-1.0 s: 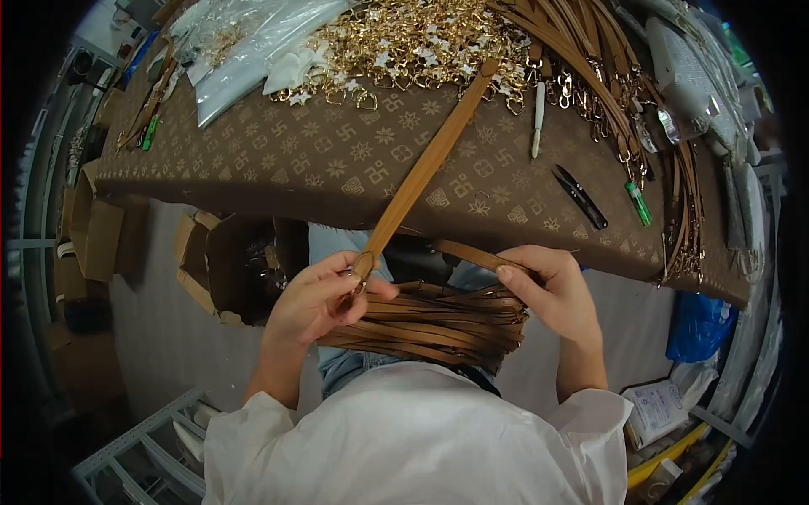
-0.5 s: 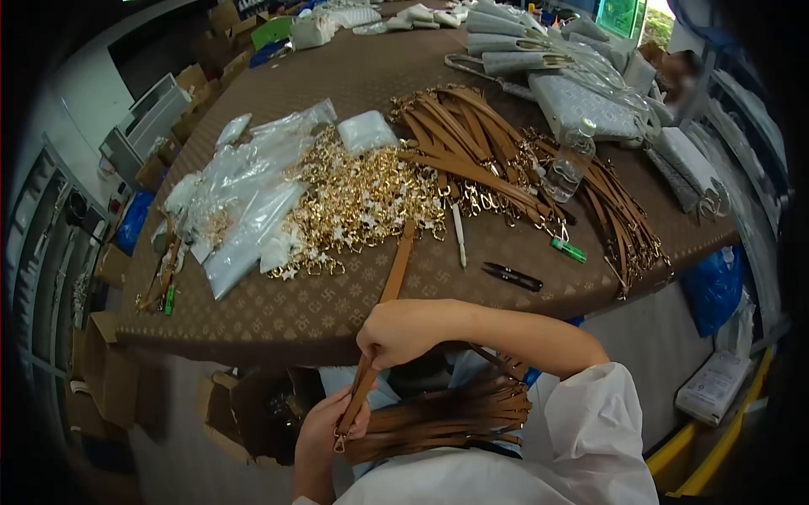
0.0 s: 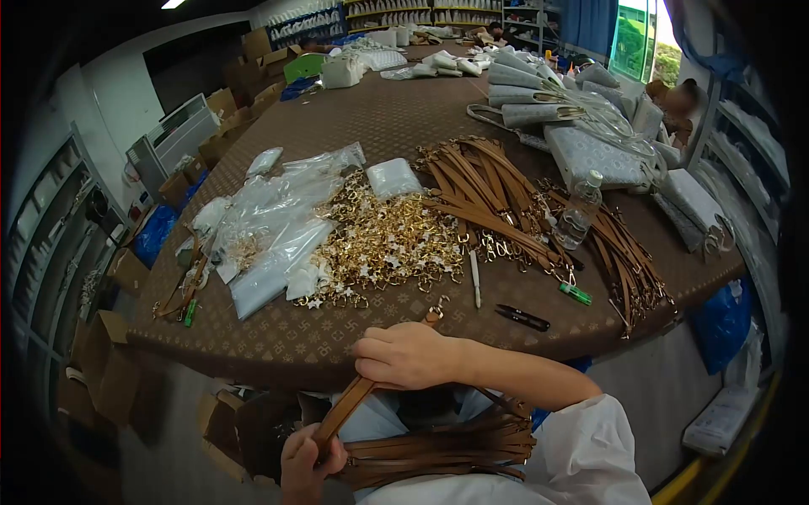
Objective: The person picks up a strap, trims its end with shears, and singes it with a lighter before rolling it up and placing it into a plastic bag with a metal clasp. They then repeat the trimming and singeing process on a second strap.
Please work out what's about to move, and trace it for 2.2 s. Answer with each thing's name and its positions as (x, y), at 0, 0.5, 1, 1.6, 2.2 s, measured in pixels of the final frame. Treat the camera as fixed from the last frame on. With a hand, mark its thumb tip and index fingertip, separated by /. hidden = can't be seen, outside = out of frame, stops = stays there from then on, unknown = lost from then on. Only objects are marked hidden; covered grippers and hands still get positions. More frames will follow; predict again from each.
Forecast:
short brown leather strap with clasps: (360, 385) (309, 371) (410, 412) (424, 428) (390, 309)
long thin brown leather strap: (348, 404) (362, 402) (447, 440) (443, 427) (421, 343)
left hand: (312, 438)/(336, 447) (233, 388)/(272, 366) (436, 444)/(425, 420) (438, 426)/(428, 448) (347, 319)/(388, 327)
right hand: (376, 384)/(370, 365) (388, 432)/(393, 417) (451, 449)/(458, 454) (452, 437)/(445, 415) (449, 420)/(450, 415)

